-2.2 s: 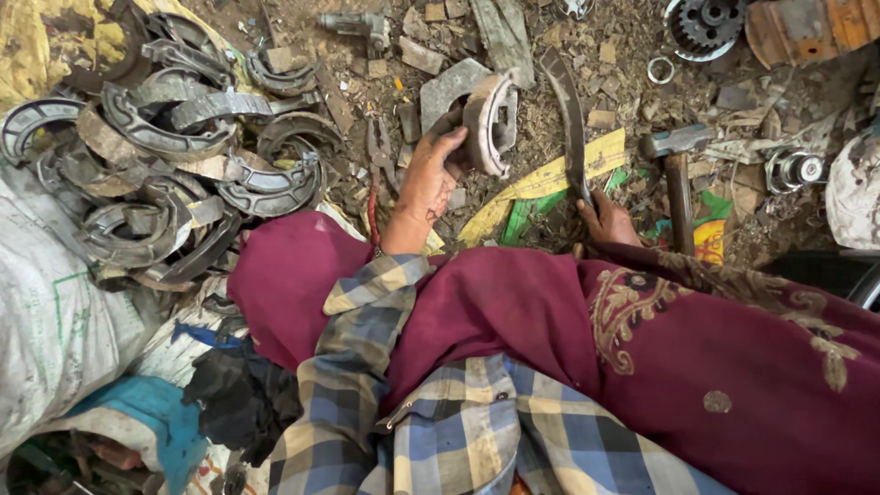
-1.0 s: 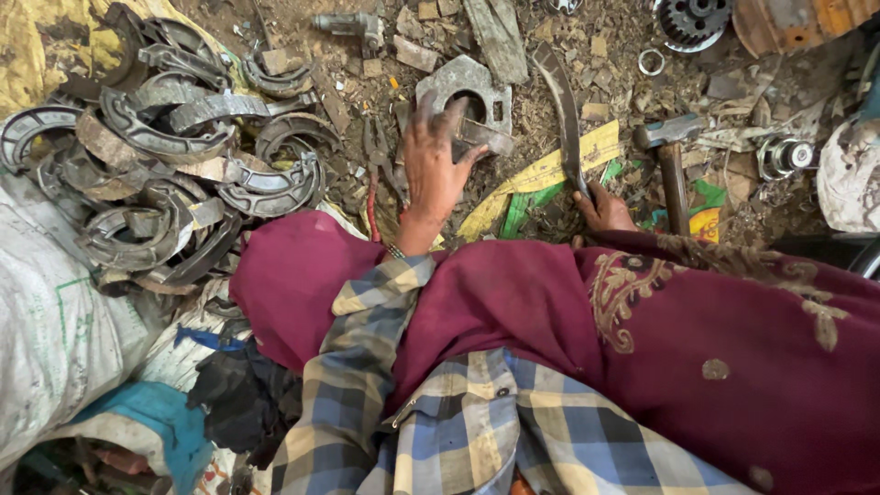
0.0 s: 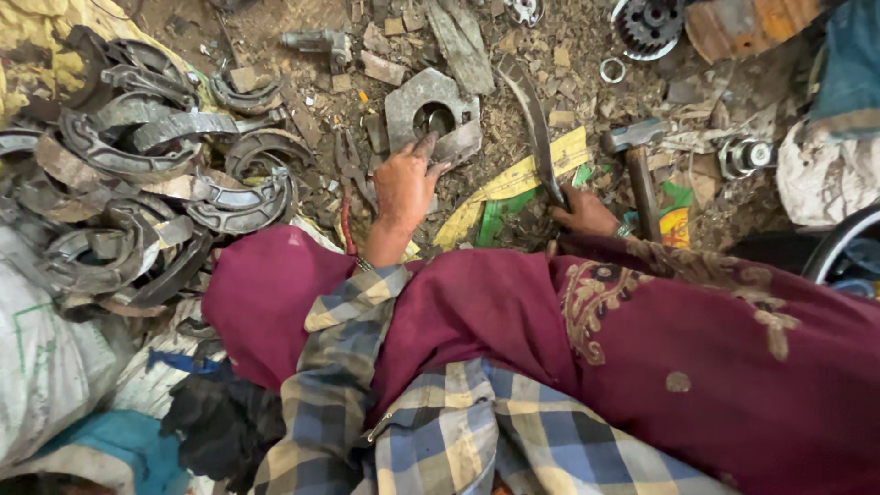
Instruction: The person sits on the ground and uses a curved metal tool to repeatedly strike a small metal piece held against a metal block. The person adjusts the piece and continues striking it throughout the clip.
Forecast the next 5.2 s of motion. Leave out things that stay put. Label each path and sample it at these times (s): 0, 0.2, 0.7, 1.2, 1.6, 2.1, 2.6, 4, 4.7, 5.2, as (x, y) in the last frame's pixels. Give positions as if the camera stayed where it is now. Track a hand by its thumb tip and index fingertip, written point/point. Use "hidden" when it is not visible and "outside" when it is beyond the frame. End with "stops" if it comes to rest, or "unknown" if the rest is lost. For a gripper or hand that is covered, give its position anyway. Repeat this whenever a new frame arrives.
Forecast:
curved metal brake shoe: (448, 148) (466, 141) (459, 137) (484, 129) (490, 139) (494, 153) (493, 157) (484, 164) (479, 173) (473, 183)
long curved metal blade tool: (538, 133) (555, 111) (506, 124) (626, 101) (797, 46) (626, 82) (546, 115) (647, 96) (788, 154) (694, 123)
left hand: (451, 166)/(434, 132) (467, 160)/(449, 127) (465, 159)/(446, 127) (484, 154)/(467, 125) (492, 162)/(475, 131) (489, 179)/(476, 149) (492, 177)/(477, 149) (486, 185)/(472, 154) (483, 195)/(466, 165) (474, 205)/(460, 176)
right hand: (555, 205)/(560, 194) (572, 186)/(579, 172) (556, 192)/(561, 184) (586, 155)/(597, 145) (684, 121)/(693, 107) (618, 168)/(626, 164) (568, 200)/(577, 190) (608, 175)/(615, 165) (649, 175)/(656, 166) (609, 192)/(622, 183)

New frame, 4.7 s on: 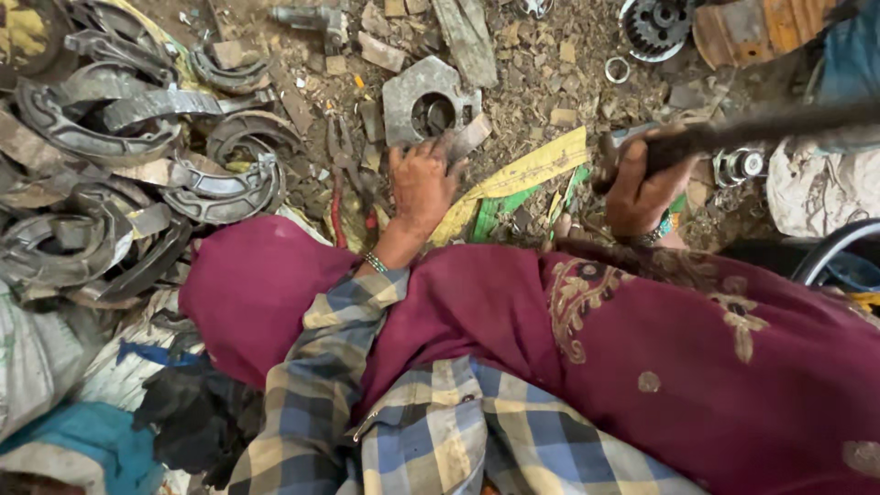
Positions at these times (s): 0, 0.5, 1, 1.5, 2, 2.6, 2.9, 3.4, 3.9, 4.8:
curved metal brake shoe: (462, 142) (456, 152) (449, 157) (442, 155) (435, 152) (439, 156) (438, 161) (437, 166) (442, 161) (440, 174)
long curved metal blade tool: (770, 127) (676, 101) (540, 96) (483, 101) (485, 113) (481, 112) (737, 185) (706, 135) (572, 108) (530, 163)
left hand: (465, 165)/(449, 133) (455, 176)/(442, 144) (448, 175)/(436, 148) (442, 177)/(426, 149) (438, 173)/(421, 148) (442, 178)/(424, 149) (438, 185)/(422, 155) (437, 190)/(423, 164) (438, 190)/(423, 158) (441, 194)/(427, 168)
right hand: (632, 146)/(639, 138) (592, 165)/(605, 156) (541, 179)/(555, 173) (519, 187)/(533, 177) (516, 197)/(527, 182) (514, 192)/(527, 181) (628, 166)/(627, 163) (588, 163)/(595, 155) (547, 174)/(563, 162) (523, 198)/(529, 191)

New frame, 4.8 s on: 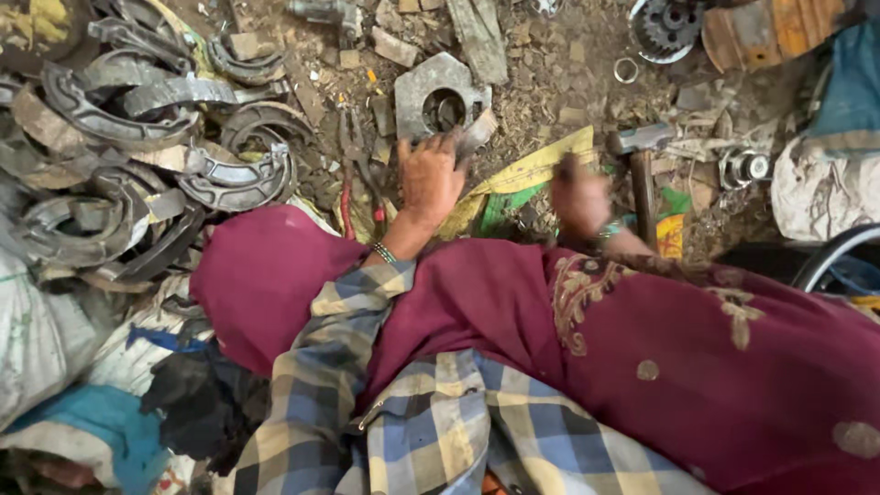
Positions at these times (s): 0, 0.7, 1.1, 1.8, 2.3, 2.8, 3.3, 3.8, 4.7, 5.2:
long curved metal blade tool: (569, 124) (528, 96) (580, 121) (518, 101) (506, 116) (560, 112) stops
right hand: (552, 168)/(558, 162) (541, 179)/(553, 167) (553, 168)/(558, 161) (551, 181)/(564, 169) (540, 196)/(554, 182) (571, 182)/(583, 165) (594, 255)/(598, 243) (613, 252)/(618, 242) (644, 156)/(656, 142) (565, 199)/(580, 172)

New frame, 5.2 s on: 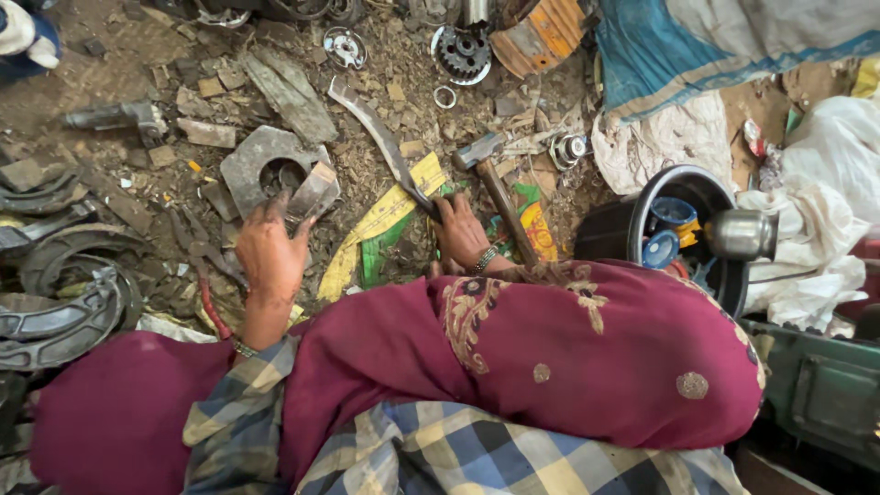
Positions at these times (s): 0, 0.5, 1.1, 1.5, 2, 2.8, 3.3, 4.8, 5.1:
curved metal brake shoe: (309, 195) (319, 198) (334, 190) (333, 187) (336, 183) (338, 185) (338, 184) (283, 202) (289, 203)
long curved metal blade tool: (389, 148) (392, 172) (544, 95) (423, 102) (376, 125) (597, 139) (552, 75) (362, 179) (368, 181)
left hand: (312, 220)/(284, 192) (324, 218)/(299, 197) (341, 212)/(315, 183) (337, 212)/(315, 182) (340, 210)/(320, 183) (340, 211)/(319, 184) (341, 213)/(320, 184) (291, 224)/(260, 200) (297, 226)/(266, 202)
right hand: (432, 223)/(435, 194) (425, 228)/(416, 224) (462, 183)/(461, 169) (448, 179)/(450, 176) (424, 198)/(431, 192) (496, 158)/(499, 142) (501, 137)/(501, 119) (379, 239)/(389, 224) (389, 242)/(394, 227)

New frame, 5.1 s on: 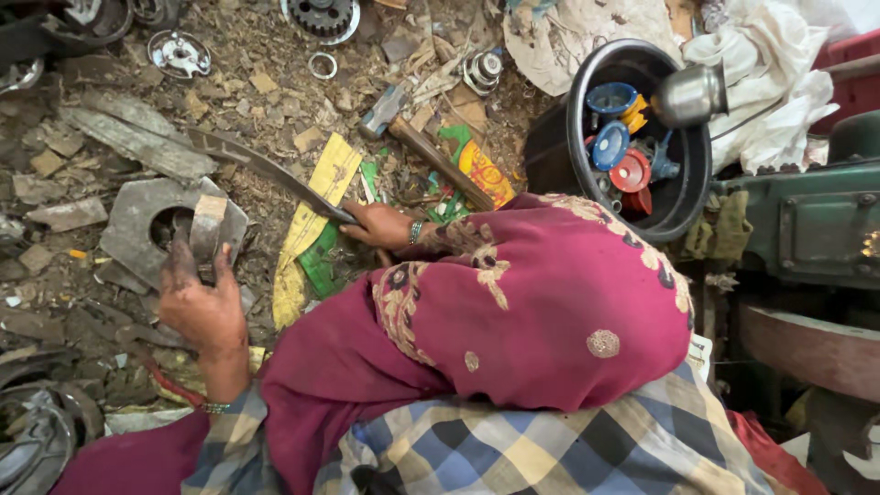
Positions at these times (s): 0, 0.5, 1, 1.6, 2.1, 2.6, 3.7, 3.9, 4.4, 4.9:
curved metal brake shoe: (206, 231) (223, 225) (229, 215) (211, 219) (169, 236) (189, 240) (205, 231) (210, 227) (222, 229) (220, 237)
long curved metal blade tool: (282, 176) (289, 175) (294, 170) (297, 169) (298, 164) stops
left hand: (227, 251)/(181, 240) (238, 240)/(205, 221) (246, 216)/(214, 196) (233, 229)/(193, 207) (185, 228)/(175, 221) (170, 232)/(165, 218) (220, 227)/(185, 228) (219, 228)/(188, 234) (227, 229)/(198, 230) (228, 226)/(199, 235)
right hand: (336, 229)/(337, 210) (342, 227)/(343, 208) (346, 223)/(345, 204) (350, 221)/(350, 206) (350, 218)/(350, 201) (353, 214)/(353, 198) (353, 215)/(350, 191) stops

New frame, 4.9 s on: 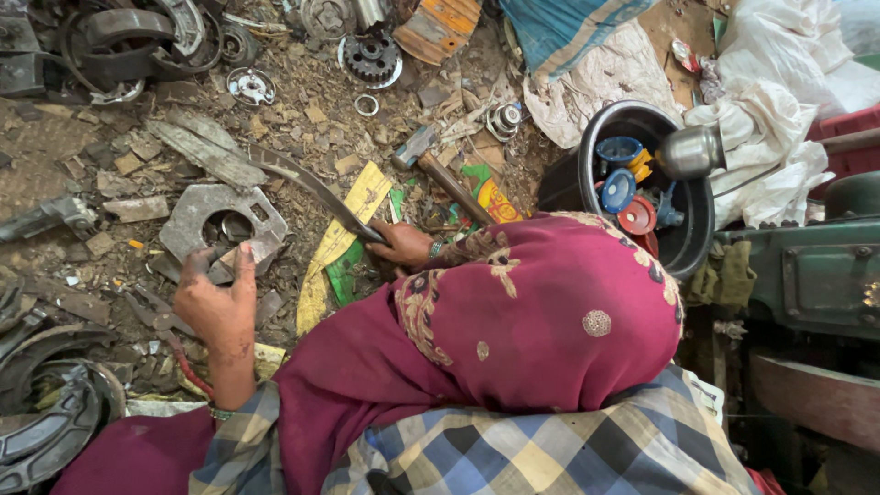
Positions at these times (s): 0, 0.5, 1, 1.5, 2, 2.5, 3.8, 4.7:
curved metal brake shoe: (238, 256) (240, 256) (236, 249) (246, 250) (250, 255) (252, 255) (260, 257) (264, 261)
long curved metal blade tool: (319, 191) (320, 191) (321, 194) (327, 199) (323, 202) (324, 202) (322, 206) (324, 212)
left hand: (247, 246)/(219, 253) (230, 243)/(222, 250) (213, 247)/(215, 254) (237, 255)/(244, 248) (234, 257)/(238, 257) (241, 255)/(235, 264) (253, 264)/(256, 277) (258, 272)/(261, 280)
right hand: (366, 247)/(365, 223) (368, 246)/(368, 228) (368, 248)/(366, 225) (369, 251)/(368, 231) (368, 253)/(369, 236) stops

